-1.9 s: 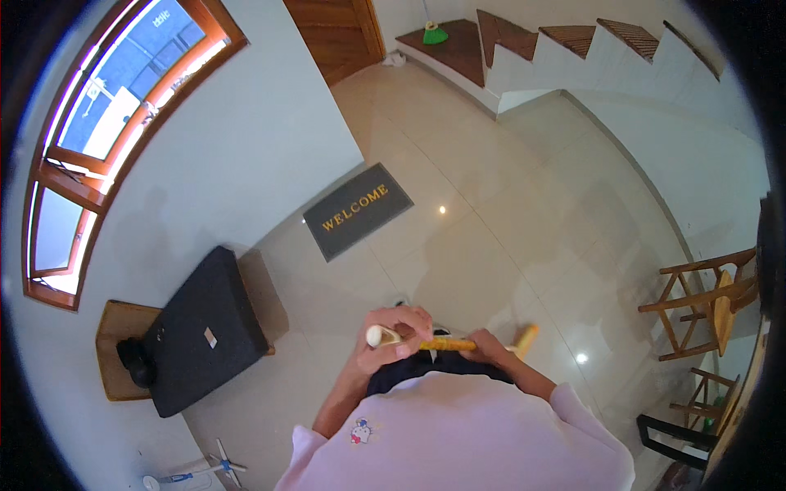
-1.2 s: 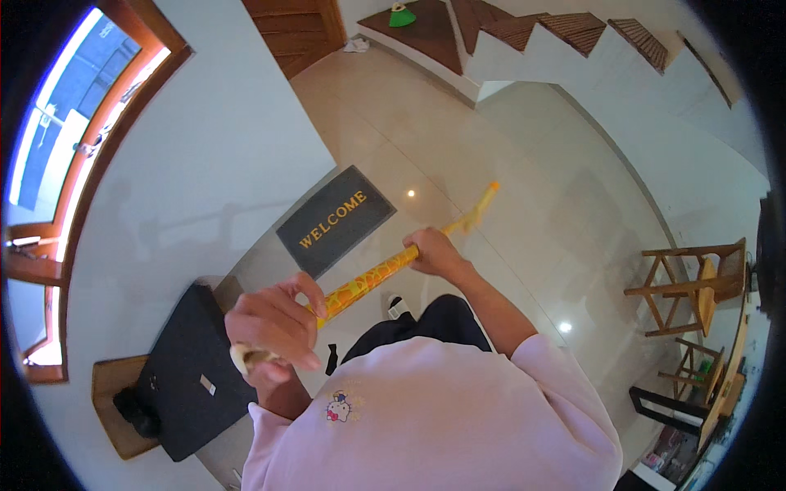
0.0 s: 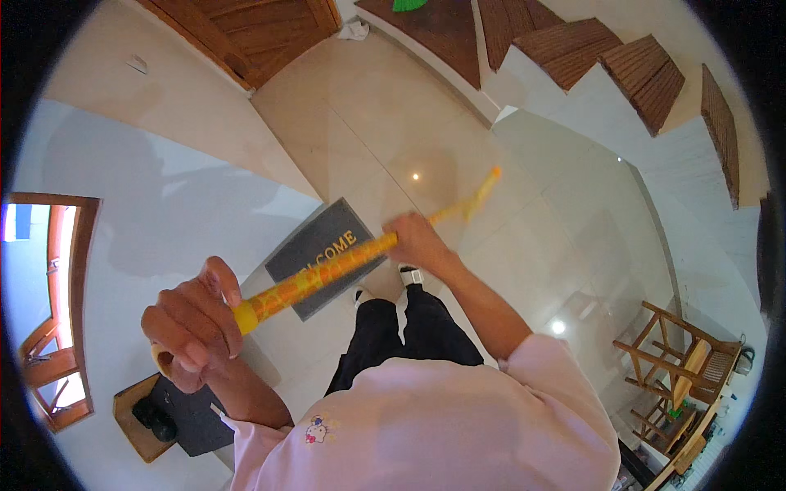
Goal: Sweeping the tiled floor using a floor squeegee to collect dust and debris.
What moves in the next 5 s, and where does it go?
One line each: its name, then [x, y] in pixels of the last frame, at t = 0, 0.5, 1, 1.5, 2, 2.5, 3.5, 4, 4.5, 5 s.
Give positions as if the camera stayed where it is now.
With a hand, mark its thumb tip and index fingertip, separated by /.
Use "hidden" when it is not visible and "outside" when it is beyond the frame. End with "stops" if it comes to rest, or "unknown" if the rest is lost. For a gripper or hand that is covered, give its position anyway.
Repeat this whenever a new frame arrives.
yellow long-handled squeegee broom: [383, 243] [372, 251] [364, 298] [387, 259] [336, 451] [379, 405] [324, 140] [337, 167] [348, 218] [378, 210]
left hand: [202, 349]/[211, 355] [314, 312]/[318, 301] [238, 413]/[248, 404] [374, 361]/[386, 366] outside outside [361, 176]/[362, 152] [322, 199]/[324, 193] [196, 279]/[200, 285] [356, 318]/[372, 317]
right hand: [392, 248]/[394, 241] [385, 255]/[390, 250] [386, 295]/[390, 287] [393, 235]/[399, 231] [350, 420]/[346, 415] [392, 373]/[388, 367] [330, 161]/[328, 157] [357, 182]/[351, 177] [377, 231]/[378, 223] [381, 209]/[383, 206]

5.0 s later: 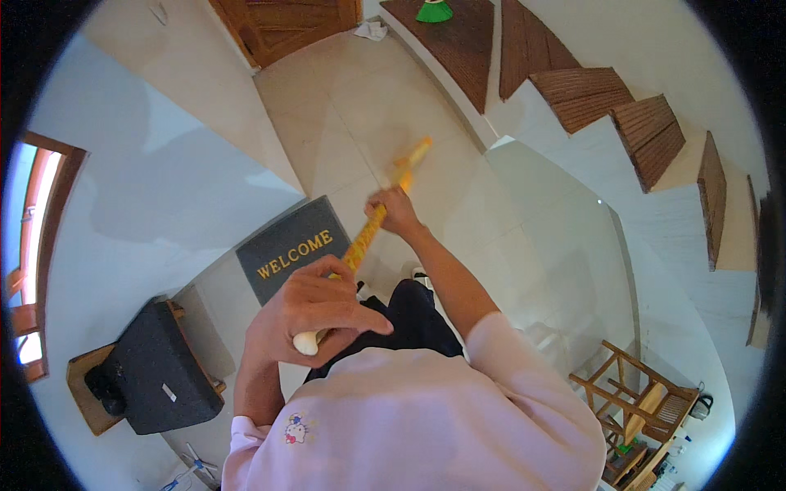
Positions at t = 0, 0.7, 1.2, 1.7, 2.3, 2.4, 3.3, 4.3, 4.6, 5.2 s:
yellow long-handled squeegee broom: [375, 221] [509, 254] [431, 213] [413, 390] [330, 461] [301, 472] [173, 421] [184, 461] outside outside
left hand: [355, 334]/[376, 336] [530, 235]/[527, 230] [474, 348]/[482, 343] [402, 478]/[400, 478] outside outside [185, 471]/[182, 468] outside outside outside
right hand: [370, 217]/[372, 214] [489, 269]/[492, 264] [410, 210]/[407, 202] [423, 357]/[421, 350] [352, 419]/[350, 414] [325, 431]/[323, 426] [186, 400]/[185, 395] [195, 436]/[198, 431] [242, 465]/[241, 462] [233, 482]/[231, 476]

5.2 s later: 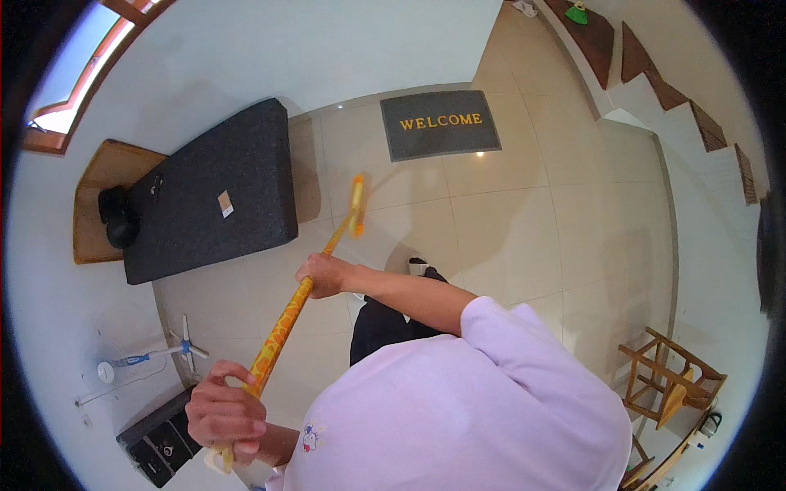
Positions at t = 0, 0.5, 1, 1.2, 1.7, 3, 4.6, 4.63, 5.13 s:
yellow long-handled squeegee broom: [303, 290] [385, 270] [391, 239] [472, 233] [389, 378] [617, 292] [632, 195] [632, 187] [621, 70]
left hand: [250, 449]/[246, 428] [280, 362]/[287, 345] [360, 356]/[357, 336] [449, 314]/[447, 312] outside [681, 335]/[685, 334] [660, 147]/[659, 150] [662, 142]/[661, 144] [657, 59]/[661, 61]
right hand: [313, 292]/[312, 283] [398, 276]/[400, 267] [383, 253]/[384, 243] [464, 238]/[466, 231] [385, 346]/[385, 339] [567, 283]/[569, 278] [597, 220]/[595, 220] [598, 214]/[597, 215] [587, 90]/[589, 87]

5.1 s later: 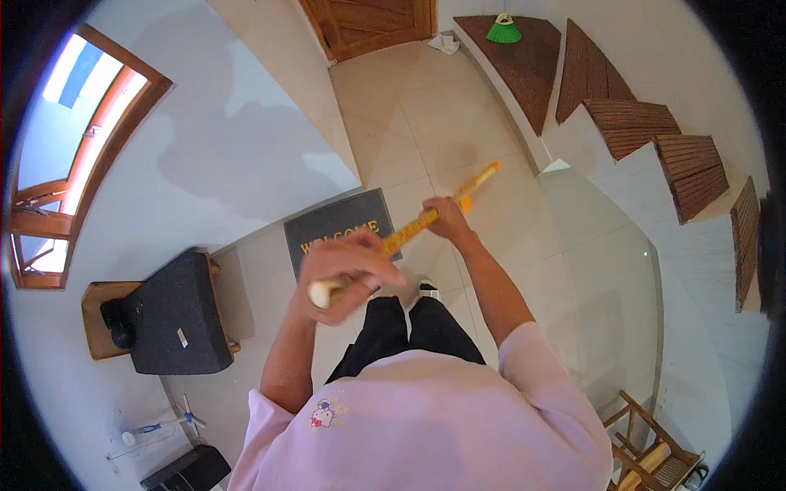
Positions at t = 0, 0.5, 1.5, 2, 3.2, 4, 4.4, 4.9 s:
yellow long-handled squeegee broom: [424, 220] [395, 311] [403, 287] [407, 286] [404, 471] [591, 378] [597, 346] [515, 370]
left hand: [373, 283]/[385, 282] [323, 294]/[330, 290] [364, 344]/[366, 350] [310, 373]/[313, 378] outside [626, 418]/[628, 417] [638, 456]/[624, 464] [520, 457]/[514, 452]
right hand: [421, 228]/[424, 220] [407, 319]/[412, 311] [417, 284]/[415, 274] [421, 274]/[426, 268] [396, 442]/[395, 437] [552, 366]/[556, 362] [540, 316]/[543, 313] [484, 350]/[487, 342]

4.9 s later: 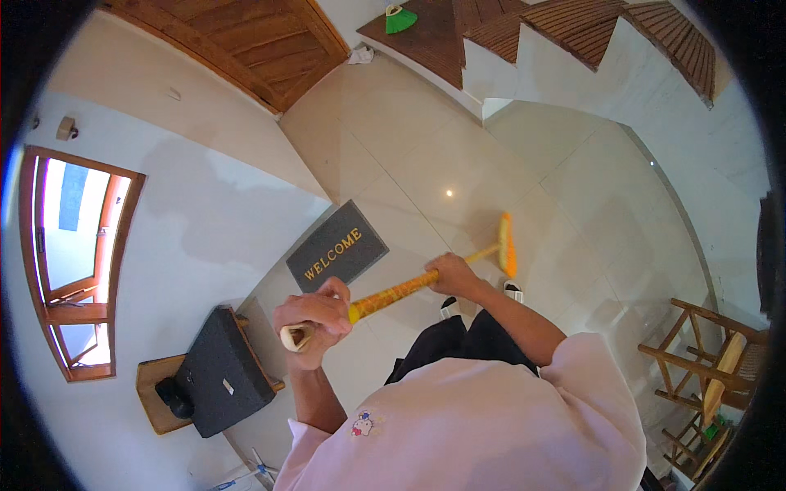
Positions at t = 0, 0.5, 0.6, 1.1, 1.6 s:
yellow long-handled squeegee broom: [425, 279] [391, 376] [422, 408] [435, 456] [430, 459]
left hand: [349, 330]/[346, 327] [307, 488]/[301, 480] [324, 489]/[321, 482] outside outside
right hand: [433, 285]/[434, 277] [407, 346]/[409, 340] [431, 378]/[434, 372] [444, 412]/[447, 407] [450, 430]/[455, 426]

